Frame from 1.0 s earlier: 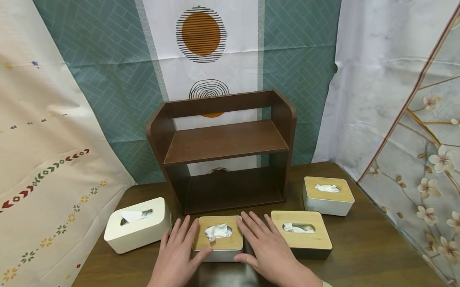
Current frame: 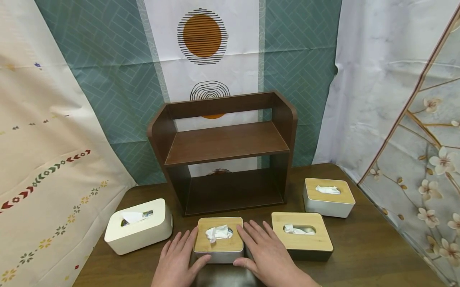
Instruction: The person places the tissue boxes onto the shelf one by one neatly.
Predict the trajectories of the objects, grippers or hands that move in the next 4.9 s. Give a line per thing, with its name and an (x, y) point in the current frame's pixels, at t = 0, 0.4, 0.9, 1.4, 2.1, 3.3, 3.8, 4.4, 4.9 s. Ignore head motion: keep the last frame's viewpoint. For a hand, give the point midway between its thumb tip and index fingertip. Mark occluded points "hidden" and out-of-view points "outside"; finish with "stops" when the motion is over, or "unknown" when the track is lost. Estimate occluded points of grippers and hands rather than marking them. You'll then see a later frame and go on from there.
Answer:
small white tissue box with wooden lid: (219, 239) (219, 239) (219, 239) (219, 239) (218, 237) (217, 222) (214, 215) (212, 207) (211, 202)
left hand: (202, 243) (201, 243) (201, 242) (201, 242) (201, 241) (200, 227) (197, 220) (196, 212) (196, 206)
right hand: (233, 244) (232, 245) (233, 243) (233, 242) (233, 239) (231, 224) (228, 215) (225, 207) (222, 202)

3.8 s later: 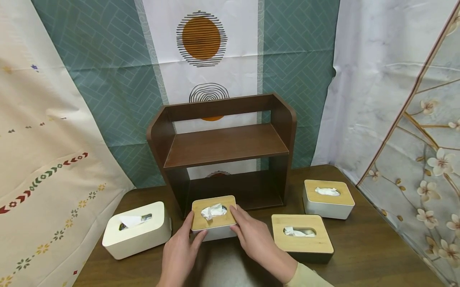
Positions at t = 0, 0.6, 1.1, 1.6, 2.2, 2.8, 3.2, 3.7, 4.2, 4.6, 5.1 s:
small white tissue box with wooden lid: (214, 218) (212, 210) (211, 204) (210, 202) (211, 200) (209, 197) stops
left hand: (197, 223) (195, 215) (195, 209) (195, 207) (195, 204) (194, 203) (193, 201) (192, 201) (191, 201) (194, 205) (214, 206)
right hand: (228, 218) (225, 210) (222, 204) (220, 201) (219, 198) (218, 196) (218, 196) (218, 196) (218, 196) (224, 200) (241, 206)

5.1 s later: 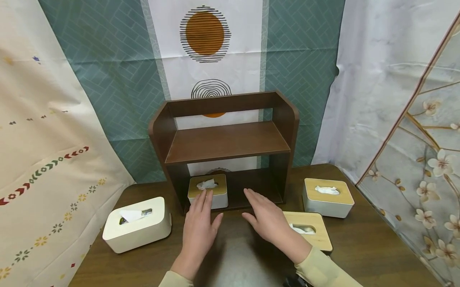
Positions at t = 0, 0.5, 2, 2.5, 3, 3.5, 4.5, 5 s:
black tissue box with wooden lid: (304, 232) (304, 232) (304, 232) (304, 232) (300, 232) (301, 233) (293, 227) (279, 217)
left hand: (215, 203) (238, 210) (280, 233) (282, 236) (281, 237) (280, 238) (273, 235) (260, 226)
right hand: (242, 203) (264, 208) (315, 227) (318, 234) (318, 238) (318, 241) (310, 233) (296, 220)

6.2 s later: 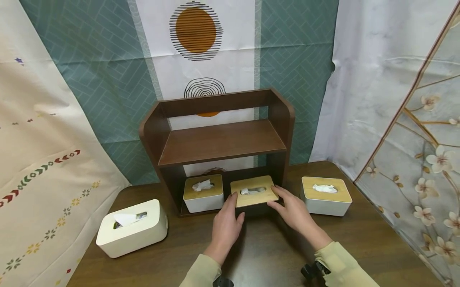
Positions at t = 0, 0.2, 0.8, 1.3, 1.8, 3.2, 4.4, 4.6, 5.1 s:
left hand: (238, 204) (238, 203) (237, 201) (236, 200) (233, 195) (237, 196) (204, 206) (193, 210) (165, 216)
right hand: (269, 195) (267, 194) (266, 197) (266, 196) (266, 194) (266, 195) (230, 206) (220, 209) (197, 217)

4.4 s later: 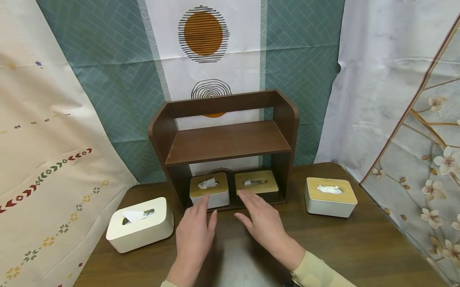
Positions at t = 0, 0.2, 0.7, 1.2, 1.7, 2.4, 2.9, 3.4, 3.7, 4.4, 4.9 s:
left hand: (210, 204) (199, 207) (172, 213) (142, 221) (121, 227) (117, 233) (118, 232) (117, 233) (117, 236) stops
right hand: (235, 204) (225, 207) (202, 214) (184, 223) (172, 226) (164, 230) (160, 232) (157, 233) (157, 234) (157, 234) (158, 230)

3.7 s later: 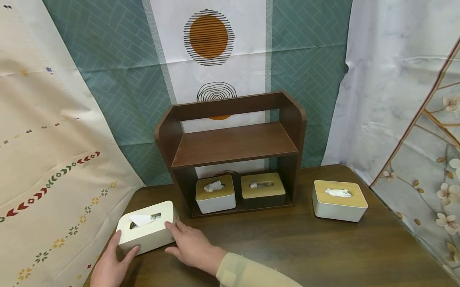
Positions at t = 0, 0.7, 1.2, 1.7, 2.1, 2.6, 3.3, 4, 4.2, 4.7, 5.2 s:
large cream tissue box: (148, 227) (149, 230) (147, 228) (152, 226) (162, 218) (182, 206) (208, 166) (207, 146) (207, 143) (202, 139) (203, 140)
left hand: (124, 238) (124, 240) (121, 239) (125, 238) (132, 233) (154, 219) (179, 180) (180, 156) (180, 151) (177, 144) (177, 145)
right hand: (163, 236) (163, 237) (164, 233) (174, 229) (187, 227) (210, 219) (234, 181) (231, 155) (229, 151) (221, 144) (221, 144)

